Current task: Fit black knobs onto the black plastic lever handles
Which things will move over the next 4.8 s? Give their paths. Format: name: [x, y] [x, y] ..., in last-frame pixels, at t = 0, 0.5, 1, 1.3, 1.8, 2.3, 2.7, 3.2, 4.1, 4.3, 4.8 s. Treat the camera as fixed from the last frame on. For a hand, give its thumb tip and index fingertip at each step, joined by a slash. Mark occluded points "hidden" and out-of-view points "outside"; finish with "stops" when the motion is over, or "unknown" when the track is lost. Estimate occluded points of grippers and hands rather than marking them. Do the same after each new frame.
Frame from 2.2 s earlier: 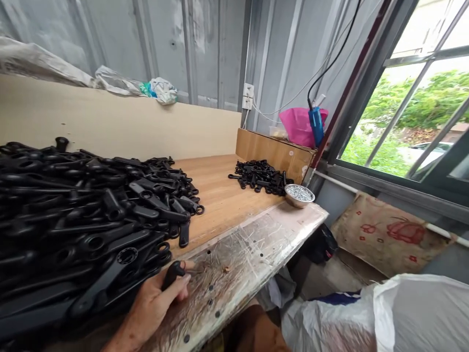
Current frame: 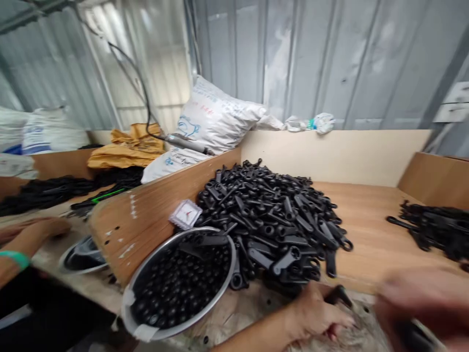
black plastic lever handle: [337, 296] [346, 295] [360, 294] [328, 260] [308, 258] [318, 270] [321, 268] [324, 265] [332, 271] [337, 275] [375, 329]
small round black knob: hidden hidden [453, 305] [353, 265] [337, 262] [350, 257] [338, 258] [338, 260] [343, 267] [345, 270] hidden

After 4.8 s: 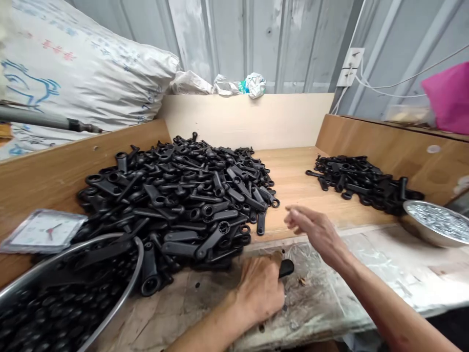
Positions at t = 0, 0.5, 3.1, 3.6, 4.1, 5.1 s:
left hand: [270, 279]/[279, 260] [283, 277]/[281, 275] unknown
right hand: [287, 212]/[283, 219] [273, 233]/[268, 213] [96, 312]/[99, 332] [114, 301]/[119, 305] outside outside

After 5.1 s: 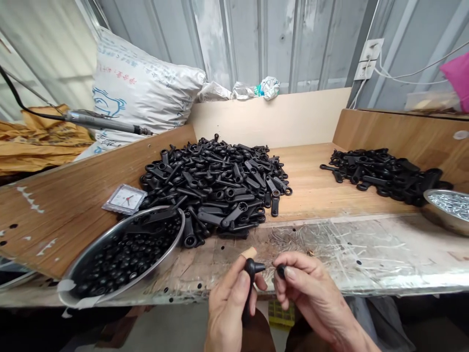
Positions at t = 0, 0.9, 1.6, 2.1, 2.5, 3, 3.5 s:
black plastic lever handle: [248, 288] [249, 283] [260, 291] [264, 293] [270, 295] [289, 264] hidden
small round black knob: [281, 271] [263, 277] [271, 286] [276, 297] [282, 294] hidden hidden
left hand: [243, 271]/[253, 252] [247, 280]/[253, 261] [258, 293]/[270, 272] [263, 293]/[276, 279] [268, 302]/[279, 276] [283, 271]/[290, 255] [278, 262]/[282, 262]
right hand: [285, 271]/[276, 268] [265, 269]/[258, 279] [269, 277]/[274, 299] [275, 283]/[282, 306] [280, 278]/[283, 299] [315, 211]/[301, 203] [273, 234]/[268, 219]

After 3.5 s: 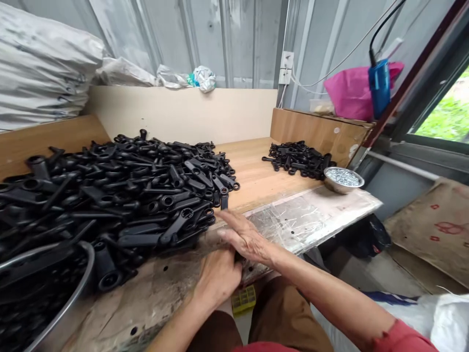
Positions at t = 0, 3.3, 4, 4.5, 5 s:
black plastic lever handle: hidden [185, 257] [203, 275] [222, 277] [222, 285]
small round black knob: hidden hidden [226, 258] [244, 264] [241, 270]
left hand: [230, 260]/[234, 259] [189, 244]/[197, 259] [212, 271]/[222, 258] [233, 276]/[236, 255] [237, 282]/[238, 260]
right hand: [220, 236]/[214, 222] [15, 301]/[18, 306] [230, 258]/[222, 251] [247, 260]/[237, 258] [245, 267]/[232, 265]

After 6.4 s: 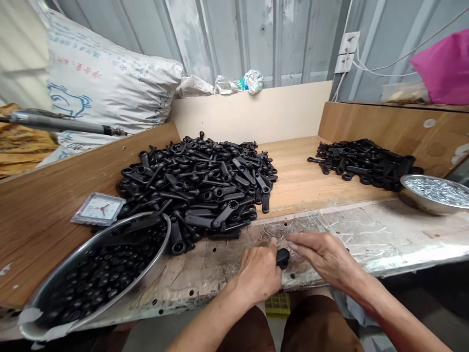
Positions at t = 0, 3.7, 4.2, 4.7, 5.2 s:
black plastic lever handle: hidden hidden hidden [251, 245] [249, 235]

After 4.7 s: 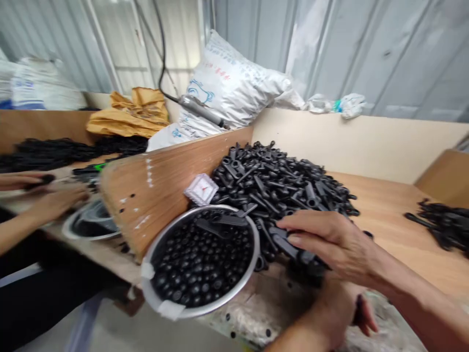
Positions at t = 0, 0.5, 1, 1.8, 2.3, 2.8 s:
black plastic lever handle: [358, 311] [381, 306] [383, 298] [378, 307] [385, 298] [386, 301]
small round black knob: hidden [428, 311] [416, 305] [422, 313] [418, 308] [419, 312]
left hand: [363, 264]/[378, 291] [402, 290]/[392, 315] [408, 294]/[389, 307] [401, 291]/[373, 307] [406, 297]/[390, 302] [396, 304]/[378, 275]
right hand: [290, 236]/[279, 242] [441, 312]/[418, 298] [427, 306]/[404, 293] [436, 327]/[406, 300] [421, 315]/[400, 295] [431, 317]/[409, 303]

